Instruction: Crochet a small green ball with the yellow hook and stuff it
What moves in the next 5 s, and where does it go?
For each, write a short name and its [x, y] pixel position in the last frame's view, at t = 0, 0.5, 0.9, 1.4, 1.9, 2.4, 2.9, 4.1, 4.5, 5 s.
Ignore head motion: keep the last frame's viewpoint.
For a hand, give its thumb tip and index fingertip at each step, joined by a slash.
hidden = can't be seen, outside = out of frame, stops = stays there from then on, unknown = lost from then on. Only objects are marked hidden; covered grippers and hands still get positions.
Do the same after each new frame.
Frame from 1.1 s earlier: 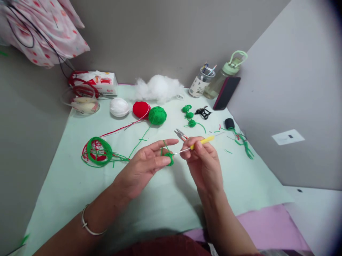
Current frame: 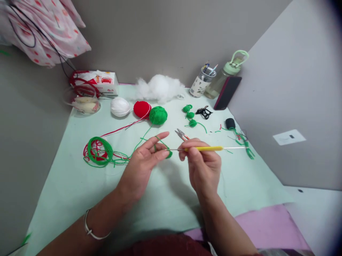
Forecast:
yellow-handled crochet hook: [206, 149] [205, 141] [212, 162] [210, 148] [210, 146] [185, 185] [203, 154] [211, 148] [206, 145] [204, 150]
left hand: [171, 148]/[170, 134] [172, 152]/[173, 138] [170, 152]/[171, 137] [172, 150]/[174, 136] [171, 151]/[172, 138] [172, 149]/[172, 137] [176, 153]/[174, 137] [176, 153]/[174, 138] [179, 158]/[173, 134] [177, 153]/[171, 134]
right hand: [189, 148]/[181, 147] [196, 140]/[185, 146] [188, 157]/[179, 151] [194, 148]/[184, 149] [195, 146]/[186, 149] [172, 161]/[166, 155] [182, 152]/[175, 150] [196, 147]/[187, 149] [196, 146]/[187, 151] [189, 149]/[180, 150]

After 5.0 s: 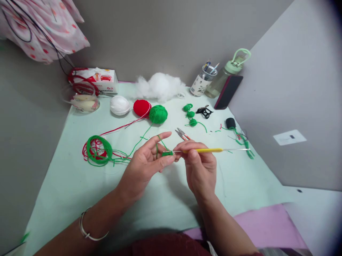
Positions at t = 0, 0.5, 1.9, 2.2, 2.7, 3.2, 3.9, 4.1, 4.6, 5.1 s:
yellow-handled crochet hook: [206, 150] [215, 160] [214, 149] [213, 181] [209, 149] [214, 160] [203, 142] [200, 141] [205, 159] [206, 141]
left hand: [177, 153]/[171, 133] [176, 151]/[169, 133] [171, 152]/[163, 126] [172, 153]/[162, 127] [173, 150]/[168, 130] [172, 147]/[174, 137] [170, 151]/[174, 137] [174, 153]/[175, 136] [176, 151]/[169, 128] [172, 151]/[171, 133]
right hand: [190, 149]/[181, 150] [192, 153]/[183, 152] [195, 148]/[185, 150] [183, 164]/[175, 160] [194, 148]/[185, 148] [186, 154]/[180, 150] [194, 141]/[186, 145] [193, 142]/[183, 146] [181, 152]/[177, 150] [197, 139]/[188, 146]

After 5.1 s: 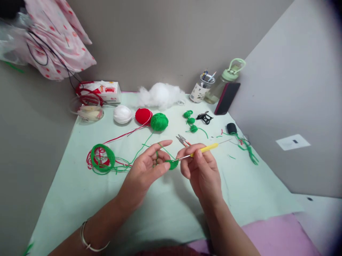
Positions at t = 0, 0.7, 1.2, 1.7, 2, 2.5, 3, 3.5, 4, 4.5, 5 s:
yellow-handled crochet hook: [205, 149] [211, 201] [204, 163] [208, 158] [204, 154] [212, 175] [202, 165] [211, 156] [205, 151] [190, 197] [195, 189]
small green crochet piece: [172, 164] [168, 161] [171, 162] [165, 160] [171, 161] [166, 161] [173, 165] [167, 160] [170, 164] [168, 162] [166, 161]
left hand: [172, 160]/[172, 142] [172, 161]/[164, 139] [173, 160]/[170, 142] [170, 156]/[171, 143] [171, 157]/[173, 144] [171, 160]/[169, 144] [175, 161]/[175, 144] [170, 157]/[174, 147] [172, 163]/[174, 146] [175, 161]/[174, 145] [174, 160]/[173, 143]
right hand: [196, 148]/[188, 155] [181, 175]/[170, 170] [185, 159]/[177, 158] [187, 157]/[181, 156] [190, 153]/[181, 154] [186, 166]/[175, 165] [184, 158]/[176, 159] [193, 155]/[185, 155] [194, 151]/[184, 156] [181, 170]/[171, 166] [177, 166]/[170, 162]

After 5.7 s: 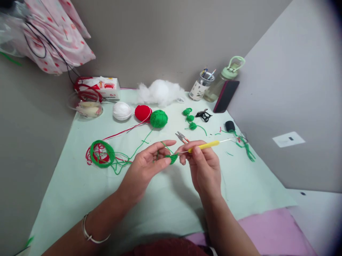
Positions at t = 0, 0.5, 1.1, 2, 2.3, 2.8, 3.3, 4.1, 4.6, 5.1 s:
yellow-handled crochet hook: [205, 146] [185, 190] [201, 171] [209, 150] [187, 188] [207, 158] [201, 153] [190, 183] [193, 181] [203, 153]
small green crochet piece: [172, 159] [167, 159] [169, 156] [170, 159] [168, 159] [170, 155] [172, 158] [166, 155] [166, 154] [174, 158]
left hand: [173, 156]/[175, 142] [173, 156]/[169, 137] [175, 154]/[173, 140] [171, 156]/[173, 143] [176, 156]/[172, 140] [176, 156]/[173, 138] [175, 156]/[176, 141] [173, 152]/[174, 141] [174, 153]/[171, 138] [176, 156]/[177, 141]
right hand: [194, 146]/[184, 150] [175, 165]/[165, 161] [177, 159]/[170, 156] [196, 149]/[184, 152] [179, 165]/[168, 161] [182, 156]/[174, 154] [187, 150]/[179, 151] [180, 162]/[169, 159] [176, 161]/[168, 156] [187, 150]/[178, 151]

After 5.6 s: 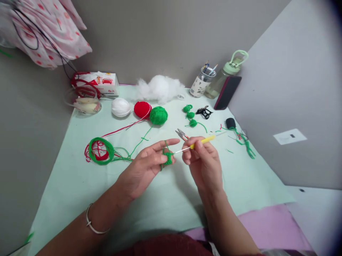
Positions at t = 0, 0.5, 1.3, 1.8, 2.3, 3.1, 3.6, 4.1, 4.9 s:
yellow-handled crochet hook: [202, 142] [203, 143] [200, 183] [190, 178] [205, 145] [204, 175] [202, 149] [212, 146] [207, 171]
small green crochet piece: [167, 158] [173, 155] [172, 157] [166, 153] [175, 155] [168, 154] [171, 157] [166, 152] [166, 153]
left hand: [171, 154]/[178, 139] [174, 152]/[175, 139] [174, 151]/[174, 137] [174, 151]/[173, 137] [174, 153]/[177, 139] [174, 154]/[170, 136] [173, 152]/[175, 137] [167, 148]/[174, 140] [171, 153]/[169, 134]
right hand: [194, 140]/[184, 147] [195, 142]/[185, 146] [182, 160]/[172, 156] [175, 159]/[169, 153] [189, 145]/[181, 146] [179, 162]/[171, 156] [189, 147]/[179, 148] [195, 146]/[185, 146] [182, 158]/[172, 155]

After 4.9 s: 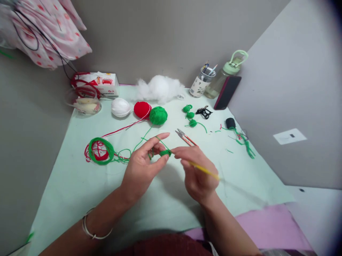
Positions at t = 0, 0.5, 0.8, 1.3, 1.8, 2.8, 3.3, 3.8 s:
yellow-handled crochet hook: [206, 171] [200, 153] [198, 167] [202, 144] [205, 177] [211, 148] [204, 186] [210, 151]
small green crochet piece: [166, 153] [171, 156] [170, 157] [172, 156] [165, 152] stops
left hand: [170, 153]/[169, 134] [174, 153]/[174, 137] [170, 149]/[174, 139] [175, 154]/[175, 136] [172, 152]/[168, 132] [170, 149]/[168, 134] [172, 152]/[166, 133] [170, 150]/[170, 134]
right hand: [181, 158]/[171, 155] [184, 150]/[175, 149] [181, 155]/[174, 151] [191, 143]/[182, 146] [179, 161]/[170, 156] [196, 146]/[185, 147] [177, 164]/[168, 158] [193, 149]/[185, 148]

